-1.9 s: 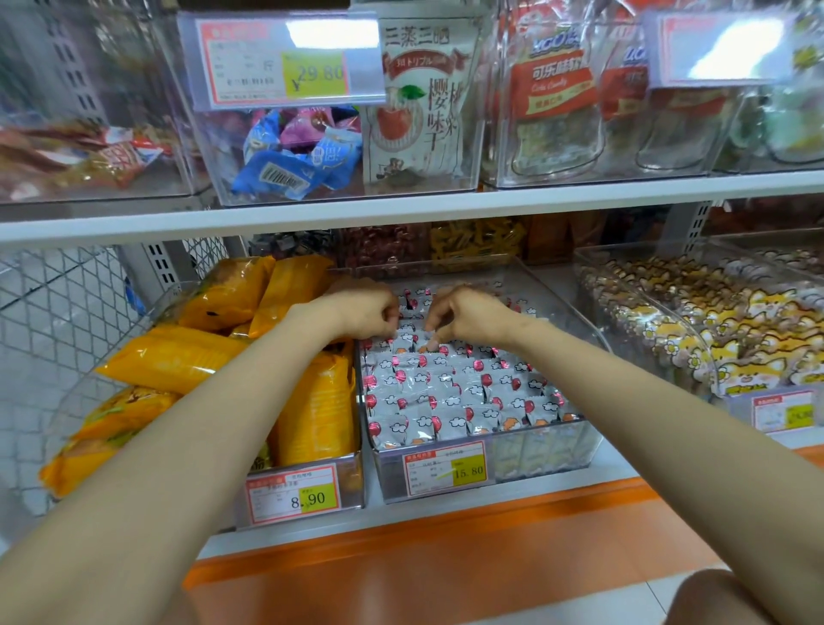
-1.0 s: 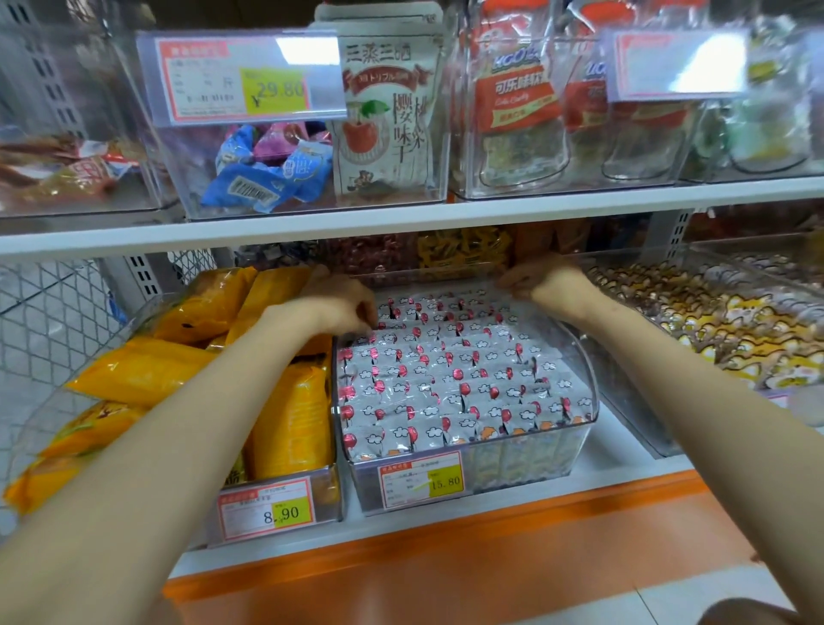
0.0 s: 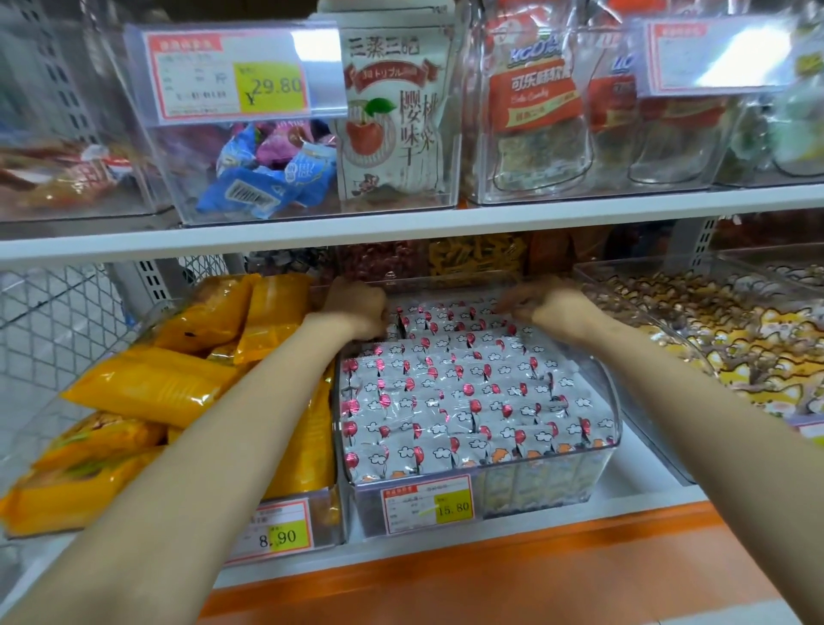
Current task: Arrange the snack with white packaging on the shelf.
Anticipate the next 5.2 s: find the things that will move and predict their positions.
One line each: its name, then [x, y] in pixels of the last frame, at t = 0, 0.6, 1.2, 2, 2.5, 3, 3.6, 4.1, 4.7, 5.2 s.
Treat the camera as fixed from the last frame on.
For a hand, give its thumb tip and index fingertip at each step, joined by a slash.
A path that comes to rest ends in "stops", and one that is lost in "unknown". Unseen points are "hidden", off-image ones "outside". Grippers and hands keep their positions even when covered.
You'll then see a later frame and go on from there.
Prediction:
left hand: [385, 318]/[382, 321] [420, 331]/[419, 332] [417, 327]/[411, 329] [439, 327]/[435, 327] [409, 299]/[405, 296] [361, 356]/[360, 350] [377, 345]/[379, 344] [374, 350]/[375, 351] [363, 341]/[364, 340] [483, 439]/[466, 420]
right hand: [510, 310]/[494, 304] [509, 309]/[496, 307] [505, 310]/[495, 306] [519, 296]/[508, 294] [516, 297]/[507, 294] [522, 311]/[510, 299] [527, 299]/[513, 286] [503, 285]/[509, 284] [530, 300]/[517, 298] [498, 440]/[488, 415]

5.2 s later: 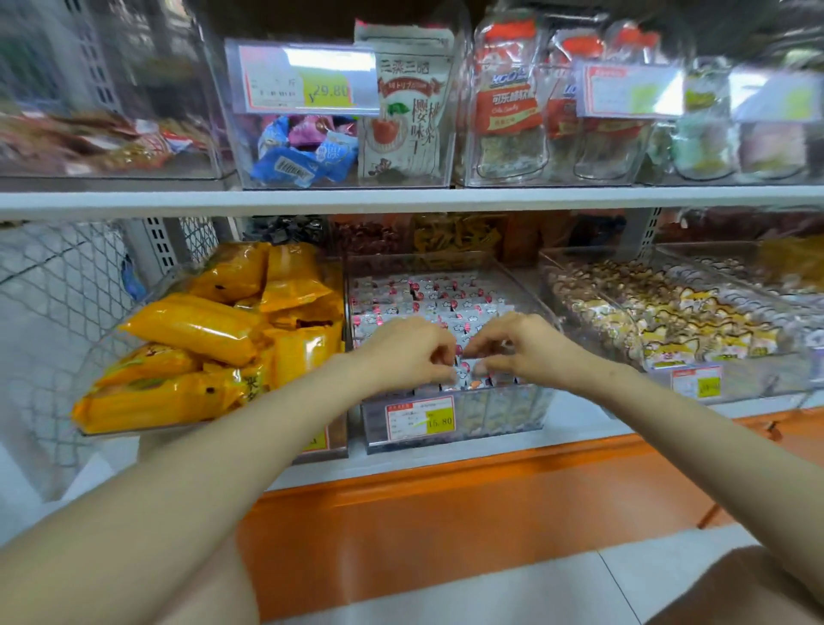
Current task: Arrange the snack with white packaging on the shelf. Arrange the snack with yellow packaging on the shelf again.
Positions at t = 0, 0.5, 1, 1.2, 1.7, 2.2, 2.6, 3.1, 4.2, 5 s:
yellow snack packet: [196, 327] [196, 327] [196, 327] [196, 327] [196, 327] [205, 332] [194, 330] [191, 330] [149, 289] [147, 300]
yellow snack packet: [294, 277] [294, 277] [294, 277] [294, 277] [294, 277] [294, 277] [289, 275] [296, 271] [285, 234] [254, 246]
left hand: [461, 372]/[448, 360] [453, 338]/[444, 339] [448, 335]/[440, 335] [388, 303]/[383, 299] [385, 366]/[386, 347] [205, 360]/[192, 292] [194, 347]/[181, 295] [192, 331]/[176, 277] [197, 313]/[157, 244] [154, 346]/[134, 348]
right hand: [472, 374]/[465, 357] [472, 356]/[478, 350] [473, 371]/[468, 363] [468, 341]/[465, 335] [404, 355]/[405, 353] [319, 297]/[323, 269] [276, 308]/[286, 258] [292, 306]/[288, 255] [271, 247]/[319, 215] [291, 247]/[299, 235]

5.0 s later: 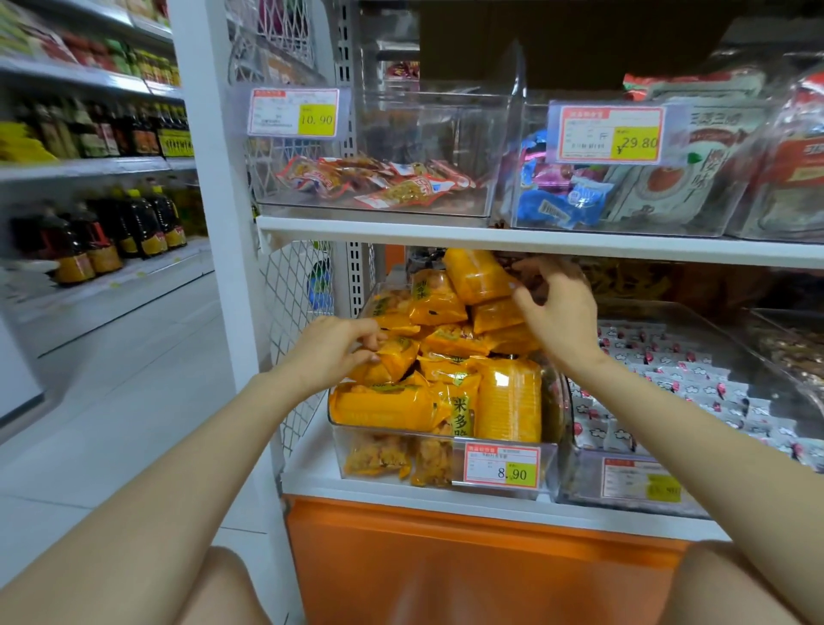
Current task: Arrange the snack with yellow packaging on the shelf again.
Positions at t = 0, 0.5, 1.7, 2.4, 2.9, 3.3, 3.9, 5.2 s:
yellow snack packet: [386, 358] [438, 324] [486, 341] [488, 347] stops
yellow snack packet: [389, 406] [389, 406] [396, 408] [438, 360] [507, 297] [522, 313] [520, 314] hidden
yellow snack packet: [377, 455] [377, 455] [377, 455] [377, 455] [377, 455] [377, 455] [387, 422] [505, 337]
left hand: [381, 354]/[373, 354] [397, 304]/[387, 303] [417, 421]/[391, 387] [453, 358]/[438, 351] [465, 320]/[466, 270] [425, 306]/[428, 274] [387, 420]/[394, 364] [465, 349]/[454, 317]
right hand: [512, 280]/[517, 269] [471, 358]/[461, 294] [526, 348]/[515, 322] [472, 388]/[458, 314] [524, 324]/[533, 268] [533, 319]/[536, 282] [533, 335]/[537, 285] [507, 400]/[508, 309]

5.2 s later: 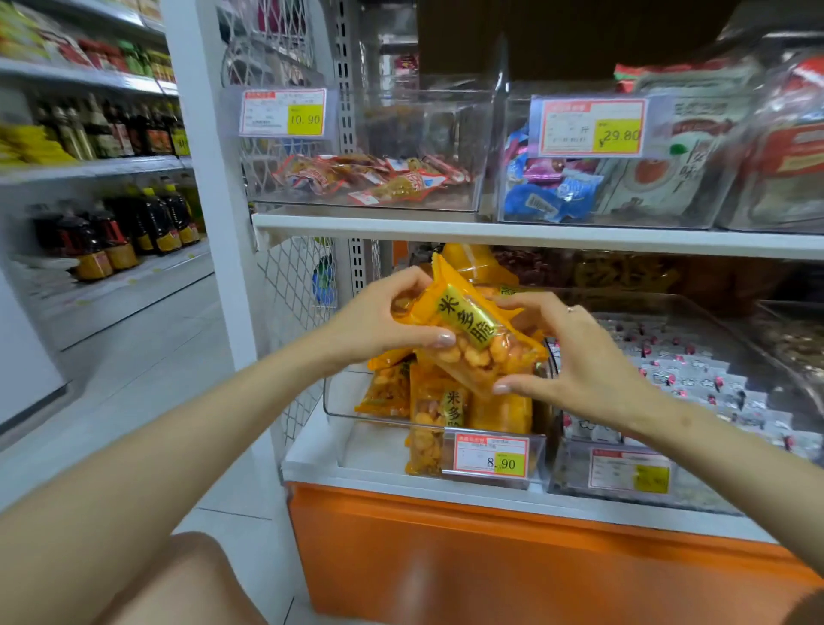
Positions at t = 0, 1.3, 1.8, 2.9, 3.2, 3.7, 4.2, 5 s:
yellow snack packet: [471, 330] [453, 390] [455, 388] [459, 389] [464, 391] [447, 364] [356, 349] [316, 305]
yellow snack packet: [386, 389] [388, 404] [386, 410] [374, 407] [371, 425] [372, 424] [372, 424] [375, 397]
left hand: [451, 342]/[440, 310] [361, 418]/[395, 410] [368, 409]/[382, 383] [367, 393]/[388, 363] [361, 399]/[383, 382] [400, 401]/[405, 369] [379, 355]/[384, 324] [342, 301]/[323, 278]
right hand: [489, 392]/[493, 302] [507, 426]/[495, 371] [509, 423]/[497, 371] [507, 416]/[491, 365] [503, 418]/[496, 358] [485, 395]/[489, 334] [440, 362]/[462, 304] [384, 391]/[373, 364]

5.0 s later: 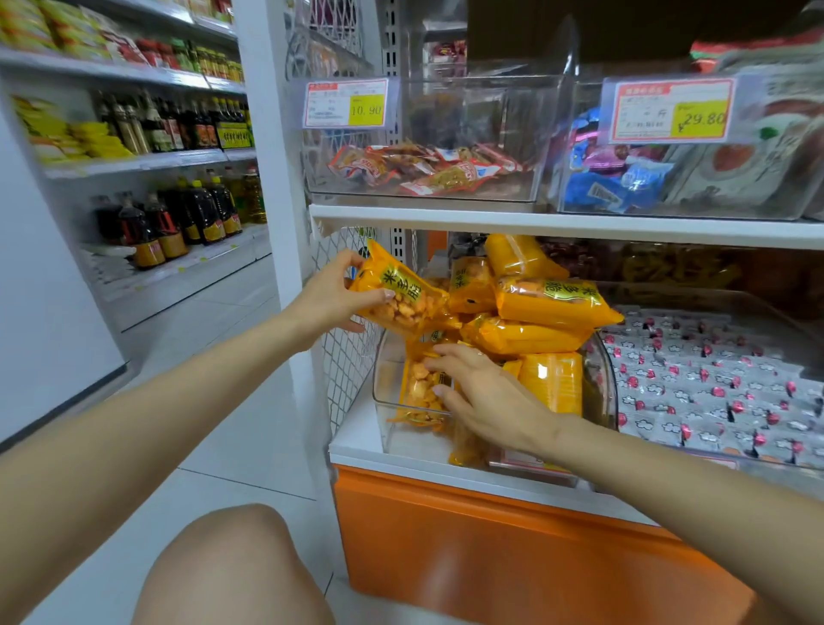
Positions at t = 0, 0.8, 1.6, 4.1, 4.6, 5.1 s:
yellow snack packet: [399, 292] [292, 311] [417, 330] [417, 362] [415, 356] [415, 356]
yellow snack packet: [422, 387] [426, 398] [415, 422] [416, 411] stops
left hand: [393, 291]/[374, 268] [292, 310]/[273, 287] [433, 322]/[422, 286] [432, 385]/[431, 351] [422, 314]/[399, 286] [410, 302]/[392, 292]
right hand: [433, 381]/[421, 354] [414, 397]/[413, 357] [424, 410]/[411, 393] unknown

